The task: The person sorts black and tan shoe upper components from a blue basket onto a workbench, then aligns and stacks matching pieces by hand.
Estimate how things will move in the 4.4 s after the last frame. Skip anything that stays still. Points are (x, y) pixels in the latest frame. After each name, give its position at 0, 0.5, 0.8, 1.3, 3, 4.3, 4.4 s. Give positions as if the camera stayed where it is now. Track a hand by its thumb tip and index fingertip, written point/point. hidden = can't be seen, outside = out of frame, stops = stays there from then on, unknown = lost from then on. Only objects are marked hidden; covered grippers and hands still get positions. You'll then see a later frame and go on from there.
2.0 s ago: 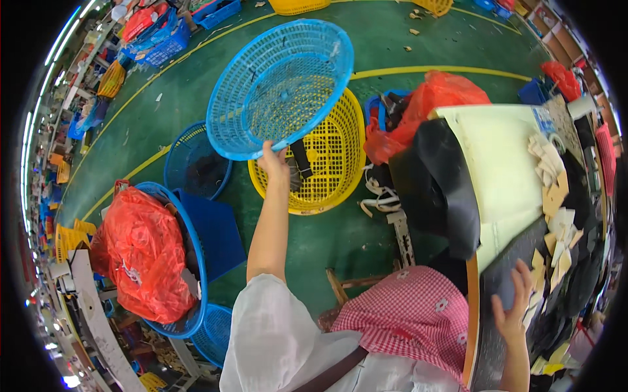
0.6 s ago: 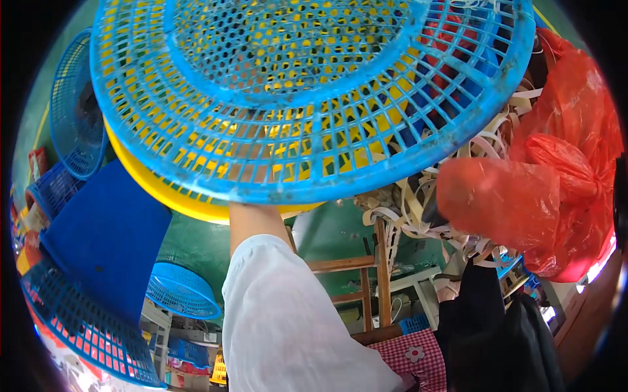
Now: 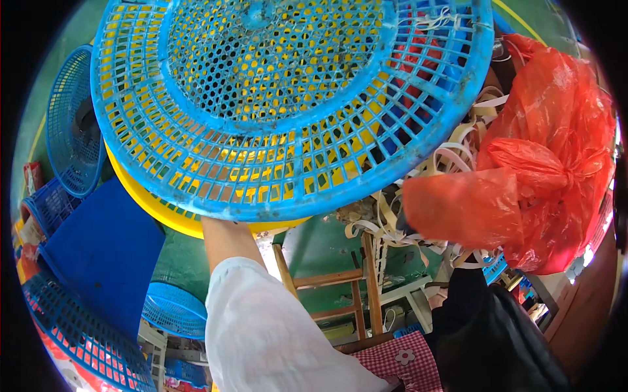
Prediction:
tied bundle of gray pieces: hidden hidden (283, 360) outside (597, 307) hidden hidden
black fabric strip: hidden hidden (308, 313) outside hidden hidden hidden
black notched shoe piece: hidden hidden hidden hidden hidden (493, 367) (486, 381)
left hand: (233, 150)/(224, 142) (236, 174)/(234, 142) (251, 346)/(237, 289) outside unknown
right hand: outside/(510, 388) outside/(473, 391) outside outside unknown

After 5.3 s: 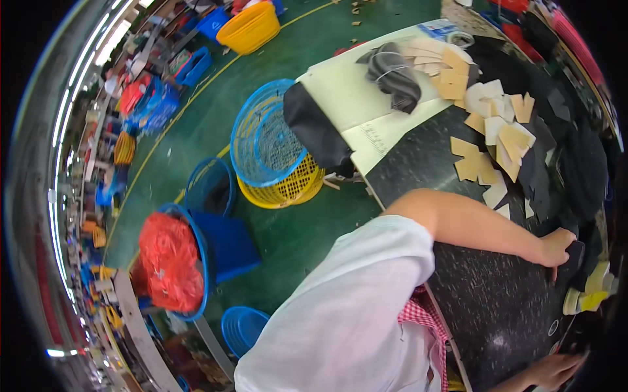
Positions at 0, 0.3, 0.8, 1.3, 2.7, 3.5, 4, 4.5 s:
black notched shoe piece: (505, 281) (472, 290) (475, 295) hidden (482, 289) stops
gray notched shoe piece: hidden hidden (531, 197) hidden (479, 296) (480, 290) stops
white notched adhesive piece: (503, 211) (503, 211) (503, 211) (503, 211) (503, 211) (493, 240) (476, 308) (481, 306)
left hand: (562, 259)/(566, 253) (526, 190)/(539, 166) (490, 198)/(510, 186) (531, 208)/(538, 198) (459, 287)/(474, 284) (480, 236)/(484, 235) (462, 280)/(481, 280) (462, 295)/(472, 290)

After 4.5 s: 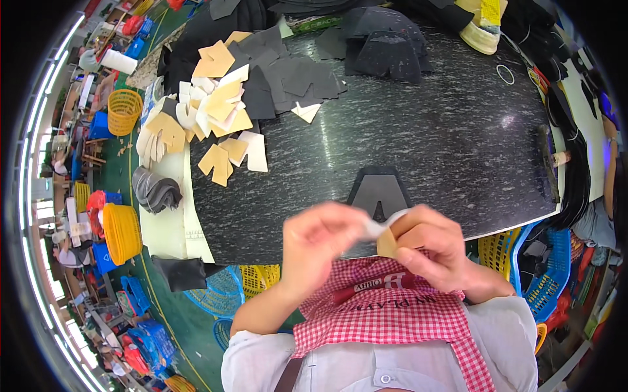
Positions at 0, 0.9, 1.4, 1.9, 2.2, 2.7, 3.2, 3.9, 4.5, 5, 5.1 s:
black notched shoe piece: (379, 190) (379, 190) (379, 190) (383, 190) (370, 192) (510, 120) (508, 121) stops
white notched adhesive piece: (381, 227) (356, 219) (393, 256) (383, 195) (370, 198) (512, 123) (508, 124) stops
black notched shoe piece: hidden hidden hidden hidden hidden hidden (391, 50) (396, 196) stops
gray notched shoe piece: hidden hidden hidden hidden hidden hidden hidden (302, 75) (348, 100) (396, 199) (396, 200)
left hand: (356, 240)/(362, 221) (316, 239)/(290, 208) (367, 265)/(376, 255) (368, 208)/(367, 165) (339, 203)/(336, 187) (367, 135)/(371, 110) (407, 118)/(418, 90) (280, 121)/(267, 78) (294, 116)/(298, 75) (384, 212)/(383, 169) (385, 212)/(386, 182)
right hand: (397, 256)/(399, 256) (366, 289)/(366, 230) (401, 258)/(406, 226) (396, 198)/(398, 161) (385, 231)/(380, 176) (451, 118)/(443, 88) (406, 63)/(402, 61) (346, 99)/(333, 74) (359, 101)/(354, 84) (408, 198)/(401, 172) (408, 198)/(403, 176)

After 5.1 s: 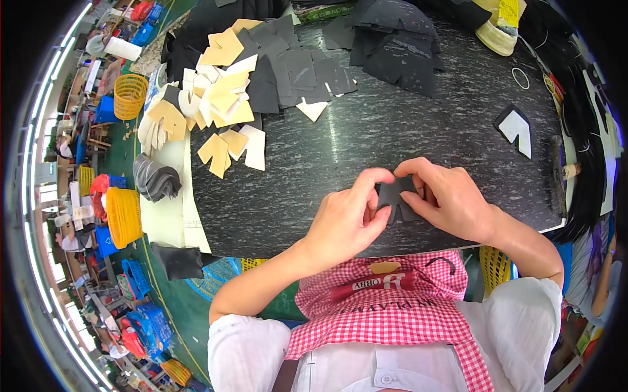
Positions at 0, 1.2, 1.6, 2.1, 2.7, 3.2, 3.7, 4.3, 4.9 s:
white notched adhesive piece: hidden hidden hidden hidden hidden (275, 180) (329, 201) (380, 217) (401, 253)
bunch of tan and white pieces: (229, 95) (256, 130) (276, 154) stops
black fabric panel: (263, 86) (279, 34) (222, 70) hidden hidden hidden hidden hidden hidden
left hand: (384, 209)/(387, 179) (246, 161)/(247, 133) (214, 89)/(204, 68) (167, 90)/(160, 81) (206, 156)/(206, 136) (258, 219)/(264, 205) (325, 250)/(330, 235) (376, 252)/(384, 213) (377, 283)/(377, 242)
right hand: (409, 197)/(405, 173) (293, 46)/(311, 52) (255, 80)/(249, 71) (261, 100)/(250, 92) (244, 122)/(243, 111) (318, 76)/(304, 53) (352, 239)/(354, 239) (384, 244)/(386, 239) (396, 302)/(396, 246)

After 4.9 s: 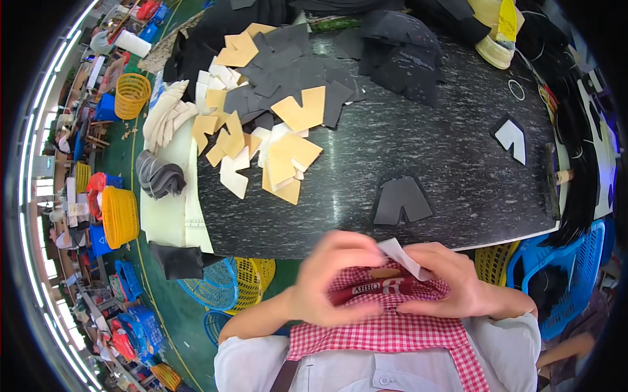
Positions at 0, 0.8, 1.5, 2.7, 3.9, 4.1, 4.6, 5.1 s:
white notched adhesive piece: (402, 258) (399, 204) (399, 204) (399, 204) (399, 204) (399, 204) hidden hidden
black notched shoe piece: hidden hidden (387, 93) (401, 202) stops
gray notched shoe piece: hidden hidden hidden (353, 131) (413, 206) (408, 208) (399, 202) (399, 202)
white notched adhesive piece: hidden hidden hidden hidden hidden hidden (278, 151) (371, 194)
left hand: (383, 285)/(384, 244) (370, 227)/(384, 198) (405, 145)/(410, 114) (331, 157)/(333, 143) (389, 225)/(397, 187) (389, 224)/(397, 209) (266, 160)/(272, 145) (357, 219)/(363, 179)
right hand: (400, 303)/(401, 249) (437, 152)/(435, 131) (463, 148)/(453, 134) (364, 139)/(349, 106) (420, 222)/(419, 211) (433, 207)/(434, 199) (405, 236)/(392, 215) (393, 223)/(399, 217)

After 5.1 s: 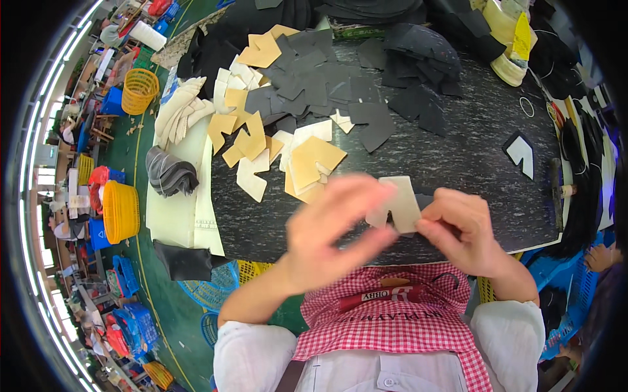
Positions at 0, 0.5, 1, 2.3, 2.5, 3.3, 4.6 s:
white notched adhesive piece: (394, 203) (342, 172) (387, 200) (418, 217) (418, 217) (418, 217) hidden
black notched shoe piece: (419, 108) (419, 108) (419, 108) (417, 103) (437, 112) (413, 201) (413, 201)
gray notched shoe piece: (372, 123) (372, 123) (372, 123) (372, 123) (372, 123) (433, 208) (406, 221)
tan notched adhesive piece: hidden hidden hidden hidden hidden (323, 157) (312, 164)
left hand: (379, 227)/(391, 188) (329, 178)/(326, 158) (353, 203)/(353, 177) (396, 205)/(403, 191) (403, 180)/(408, 166) (405, 218)/(401, 195) (317, 178)/(315, 171)
right hand: (414, 232)/(420, 226) (406, 257)/(417, 258) (402, 269)/(399, 267) (440, 137)/(435, 119) (461, 128)/(453, 111) (441, 223)/(447, 173) (420, 243)/(415, 217)

